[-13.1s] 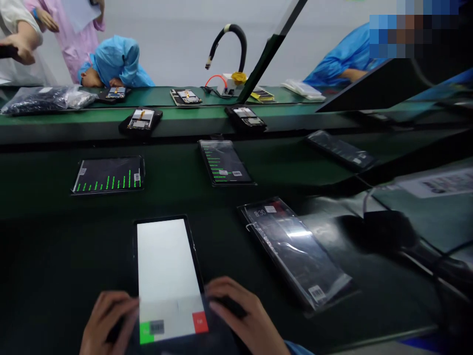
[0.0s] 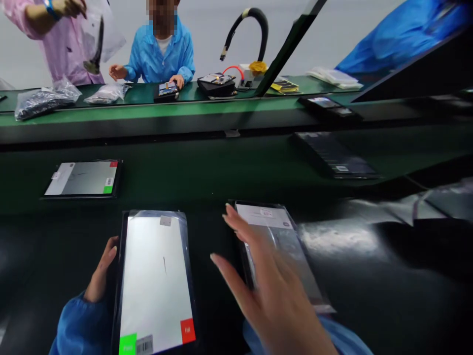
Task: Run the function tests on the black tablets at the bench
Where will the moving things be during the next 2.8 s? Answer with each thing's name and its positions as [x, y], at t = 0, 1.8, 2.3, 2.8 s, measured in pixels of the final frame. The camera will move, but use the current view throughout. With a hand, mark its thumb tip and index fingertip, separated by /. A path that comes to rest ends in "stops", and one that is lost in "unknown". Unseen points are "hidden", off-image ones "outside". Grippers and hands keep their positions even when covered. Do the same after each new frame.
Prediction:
black tablet in plastic film: [155, 281] [192, 160] [208, 156] [208, 156]
black tablet in plastic film: [83, 178] [107, 182] [117, 170] [153, 261]
left hand: [115, 241]/[124, 239] [96, 196]/[102, 198] [113, 174]/[116, 176] [126, 234]/[126, 228]
right hand: [226, 259]/[217, 224] [231, 168]/[230, 167] unknown

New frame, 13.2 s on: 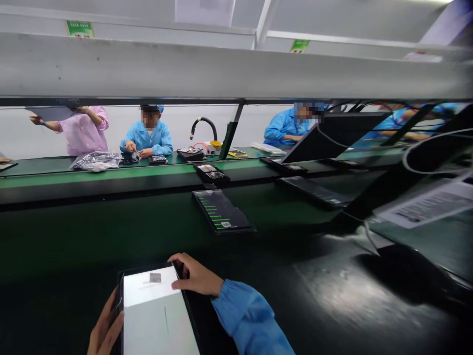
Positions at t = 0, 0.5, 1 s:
black tablet in plastic film: [157, 318] [157, 324] [159, 331]
right hand: [173, 289]/[167, 265] [171, 265]/[167, 265] [198, 326]/[186, 325]

